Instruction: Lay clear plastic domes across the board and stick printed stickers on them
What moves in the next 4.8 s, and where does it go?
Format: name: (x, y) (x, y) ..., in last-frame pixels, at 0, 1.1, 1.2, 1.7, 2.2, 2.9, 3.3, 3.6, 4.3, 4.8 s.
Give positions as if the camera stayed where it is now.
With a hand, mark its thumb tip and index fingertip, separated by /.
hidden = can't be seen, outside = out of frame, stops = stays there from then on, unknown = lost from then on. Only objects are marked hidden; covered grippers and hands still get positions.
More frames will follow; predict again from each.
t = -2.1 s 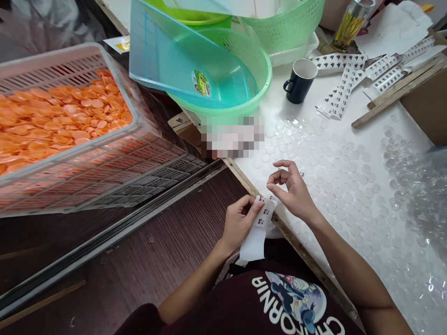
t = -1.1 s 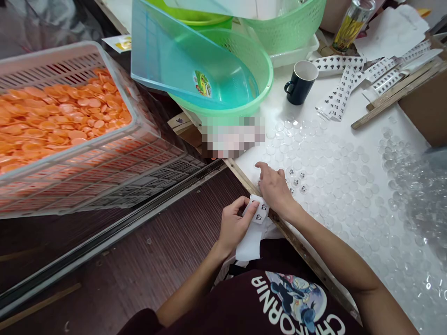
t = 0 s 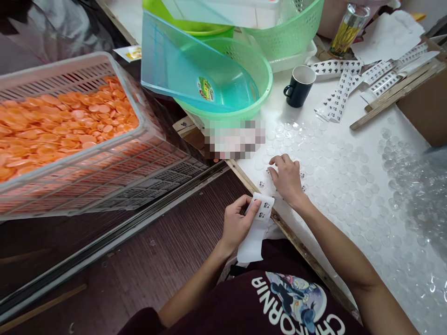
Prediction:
nearly used-up white sticker strip: (256, 229) (273, 230) (272, 230) (271, 230) (269, 231) (274, 228) (276, 223) (277, 221) (283, 220) (283, 216)
left hand: (259, 201)/(256, 213) (278, 201)/(273, 209) (279, 202)/(274, 210) (279, 204)/(275, 211) (278, 203)/(275, 210) (281, 203)/(279, 201) (283, 202)/(279, 209) (281, 200)/(275, 210) (284, 204)/(281, 213) (282, 203)/(279, 212)
right hand: (271, 168)/(267, 168) (296, 197)/(294, 199) (296, 194)/(295, 190) (304, 172)/(312, 160) (299, 164)/(299, 151) (292, 201)/(296, 185) (293, 204)/(299, 187) (293, 205)/(297, 191) (308, 179)/(325, 160) (290, 161)/(293, 140)

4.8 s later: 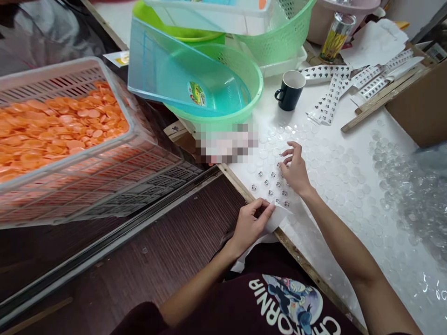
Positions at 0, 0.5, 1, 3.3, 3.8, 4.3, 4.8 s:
long white printed sticker strip: (333, 97) (333, 97) (333, 97) (333, 97) (339, 91) (404, 176) (342, 225)
left hand: (274, 206)/(271, 216) (273, 206)/(270, 216) (273, 206)/(271, 215) (327, 121)/(330, 109) (331, 107)/(335, 102) (397, 192)/(419, 168) (355, 220)/(340, 215)
right hand: (283, 164)/(285, 144) (281, 160)/(281, 144) (270, 167)/(264, 155) unknown

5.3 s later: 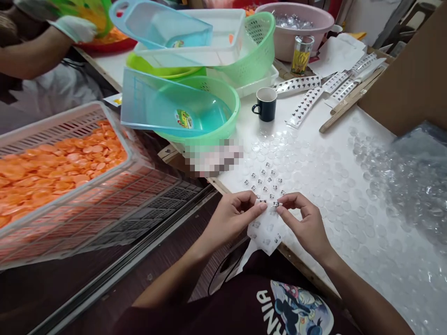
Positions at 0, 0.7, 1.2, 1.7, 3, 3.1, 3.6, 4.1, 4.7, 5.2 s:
long white printed sticker strip: (267, 228) (225, 219) (223, 217) (223, 218) (212, 220) (215, 215) (217, 238) (232, 217) (239, 209) (240, 207)
left hand: (267, 204)/(253, 217) (234, 205)/(225, 219) (226, 205)/(220, 220) (225, 207)/(221, 221) (222, 200)/(226, 194) (226, 199)/(229, 194) (226, 197)/(234, 191) (234, 195)/(236, 203) (238, 195)/(240, 201) (238, 194)/(239, 200)
right hand: (277, 208)/(278, 205) (238, 196)/(243, 182) (238, 175)/(239, 163) (239, 168)/(236, 163) (229, 178)/(230, 178) (222, 197)/(221, 190) (236, 199)/(243, 204) (246, 189)/(247, 187) (256, 163)/(261, 151) (258, 165)/(254, 154)

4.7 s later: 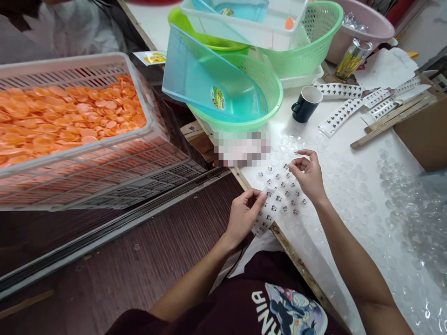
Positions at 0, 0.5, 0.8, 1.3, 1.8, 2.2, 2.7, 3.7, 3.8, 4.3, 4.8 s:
left hand: (268, 195)/(266, 201) (267, 195)/(265, 200) (267, 195)/(265, 200) (267, 194)/(264, 200) (264, 192)/(262, 198) (272, 191)/(270, 196) (277, 192)/(274, 198) stops
right hand: (291, 165)/(298, 155) (285, 166)/(284, 154) (285, 161)/(283, 154) (274, 157)/(273, 160) (275, 161)/(276, 164) (280, 196)/(282, 205) (289, 188)/(290, 181) (290, 157)/(290, 146) (290, 158)/(287, 147) (283, 150)/(282, 152) (281, 153)/(279, 151)

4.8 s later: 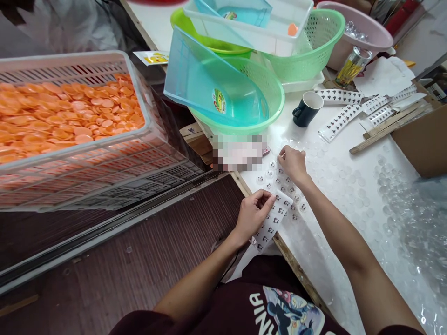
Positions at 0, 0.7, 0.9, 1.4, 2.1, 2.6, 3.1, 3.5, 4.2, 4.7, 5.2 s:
right hand: (281, 157)/(279, 156) (283, 197)/(283, 200) (283, 199)/(283, 198) (278, 190)/(282, 175) (279, 146)/(283, 135) (281, 143)/(282, 135) (285, 151)/(285, 151) (285, 151)/(286, 153) (287, 195)/(287, 196) (277, 187)/(280, 174) (293, 141)/(300, 131)

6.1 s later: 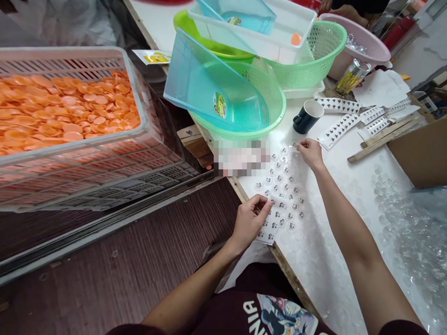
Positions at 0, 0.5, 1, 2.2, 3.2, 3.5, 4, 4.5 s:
right hand: (297, 144)/(297, 146) (293, 148)/(293, 149) (278, 194)/(280, 190) (275, 191)/(278, 170) (297, 141)/(301, 131) (298, 140)/(302, 133) (302, 148)/(302, 150) (305, 146)/(305, 148)

